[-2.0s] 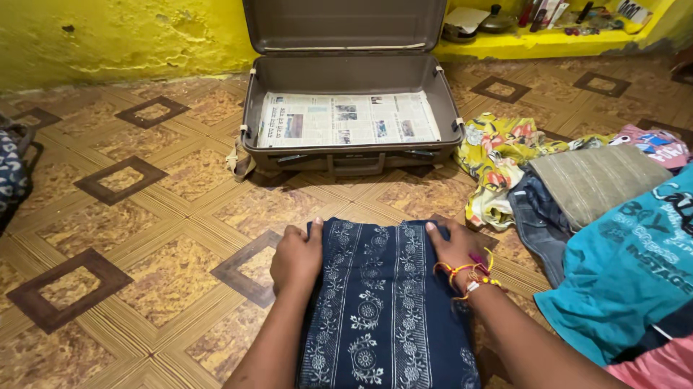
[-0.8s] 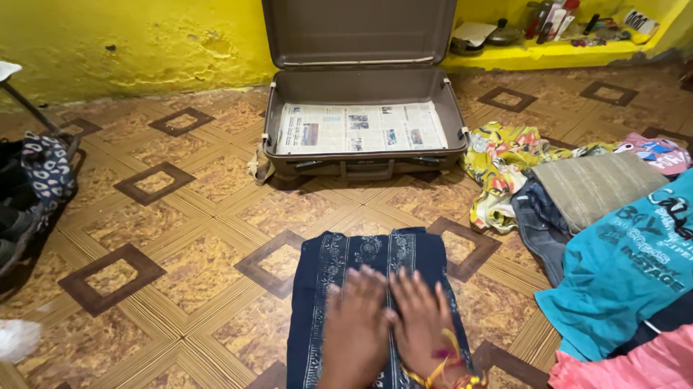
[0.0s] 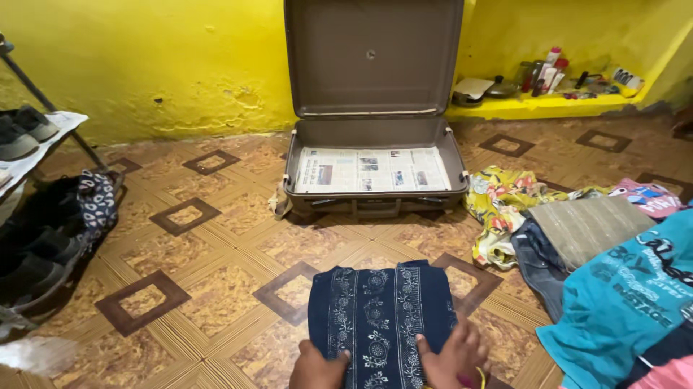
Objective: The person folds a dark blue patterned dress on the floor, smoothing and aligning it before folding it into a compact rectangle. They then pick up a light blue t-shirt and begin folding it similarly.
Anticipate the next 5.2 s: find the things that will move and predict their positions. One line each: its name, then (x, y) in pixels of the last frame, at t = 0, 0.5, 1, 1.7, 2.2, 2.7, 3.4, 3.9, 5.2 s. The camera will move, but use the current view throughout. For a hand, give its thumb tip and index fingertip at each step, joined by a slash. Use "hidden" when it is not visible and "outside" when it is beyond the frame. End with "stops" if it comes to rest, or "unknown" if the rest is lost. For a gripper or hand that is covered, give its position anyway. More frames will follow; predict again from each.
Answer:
dark blue patterned dress: (379, 335) (420, 313) (472, 254) (478, 259) stops
light blue t-shirt: (628, 294) (628, 294) (628, 294) (628, 294) (628, 294) (628, 294) (628, 294) (628, 294) (637, 275)
pink garment: (671, 377) (671, 377) (671, 377) (671, 377) (671, 377) (671, 377) outside outside outside
left hand: (349, 355)/(316, 349) (388, 309)/(377, 291) (440, 285)/(411, 263) outside outside outside outside outside outside/(489, 362)
right hand: (414, 338)/(457, 309) (459, 309)/(480, 285) (502, 296)/(506, 263) outside outside outside outside outside (553, 300)/(555, 296)

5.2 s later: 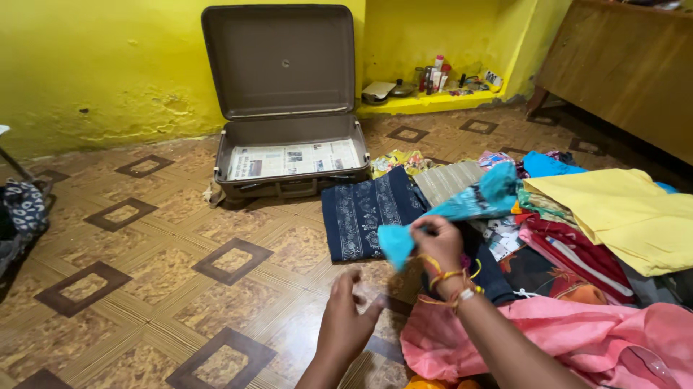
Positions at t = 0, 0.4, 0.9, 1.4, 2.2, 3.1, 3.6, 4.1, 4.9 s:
light blue t-shirt: (460, 207) (328, 318) (289, 337) (274, 344) (257, 367) (289, 319) (289, 322) (282, 342) (269, 308)
left hand: (379, 302)/(357, 270) (283, 359)/(274, 344) (212, 338)/(207, 328) (159, 310)/(159, 313) (261, 347)/(237, 343) (231, 341)/(220, 341) (212, 338)/(215, 342) (197, 369)/(172, 363) (249, 313)/(235, 289)
right hand: (411, 233)/(413, 230) (344, 345)/(352, 311) (367, 318)/(370, 304) (376, 246)/(367, 247) (308, 352)/(304, 338) (367, 327)/(379, 327) (375, 329)/(372, 316) (377, 340)/(387, 312) (320, 300)/(323, 276)

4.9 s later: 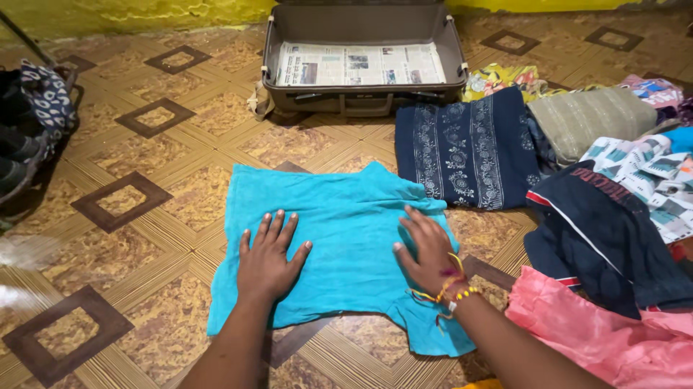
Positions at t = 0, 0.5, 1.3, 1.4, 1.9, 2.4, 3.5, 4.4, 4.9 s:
light blue t-shirt: (338, 249) (331, 250) (331, 249) (330, 247) (331, 245) (326, 249) (336, 262) (330, 272) (335, 275)
left hand: (309, 246)/(293, 216) (409, 264)/(395, 232) (344, 266)/(333, 235) (312, 255)/(295, 227) (353, 272)/(332, 232) (265, 258)/(236, 234) (319, 272)/(296, 237) (275, 225)/(244, 205) (321, 237)/(300, 207)
right hand: (395, 245)/(400, 217) (405, 267)/(400, 238) (405, 274)/(400, 237) (406, 275)/(401, 238) (407, 273)/(402, 236) (405, 276)/(399, 236) (396, 283)/(404, 243) (388, 256)/(387, 223) (398, 194)/(411, 216)

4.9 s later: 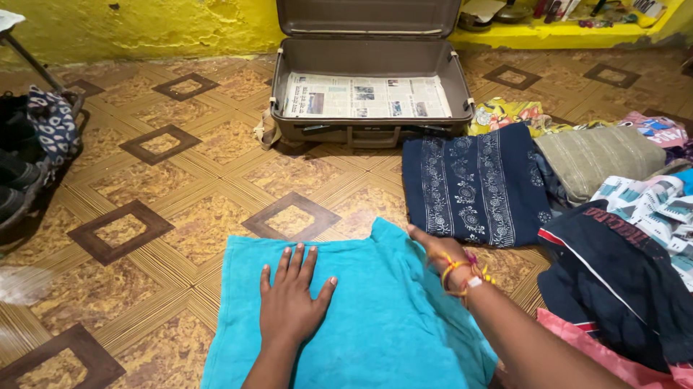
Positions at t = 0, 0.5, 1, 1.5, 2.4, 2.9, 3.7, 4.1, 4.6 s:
light blue t-shirt: (346, 319) (349, 314) (347, 315) (347, 316) (346, 323) (347, 329) (347, 350) stops
left hand: (333, 279)/(311, 247) (331, 277)/(310, 242) (332, 278)/(311, 243) (330, 270)/(303, 240) (260, 267)/(253, 242) (257, 270)/(253, 260) (221, 350)/(239, 333) (219, 352)/(239, 336) (253, 327)/(236, 328)
right hand: (411, 231)/(423, 253) (430, 223)/(431, 210) (405, 278)/(406, 241) (408, 283)/(414, 244) (423, 261)/(432, 250) (428, 258)/(431, 239) (453, 319)/(449, 304) (452, 324)/(453, 308) (434, 291)/(438, 274)

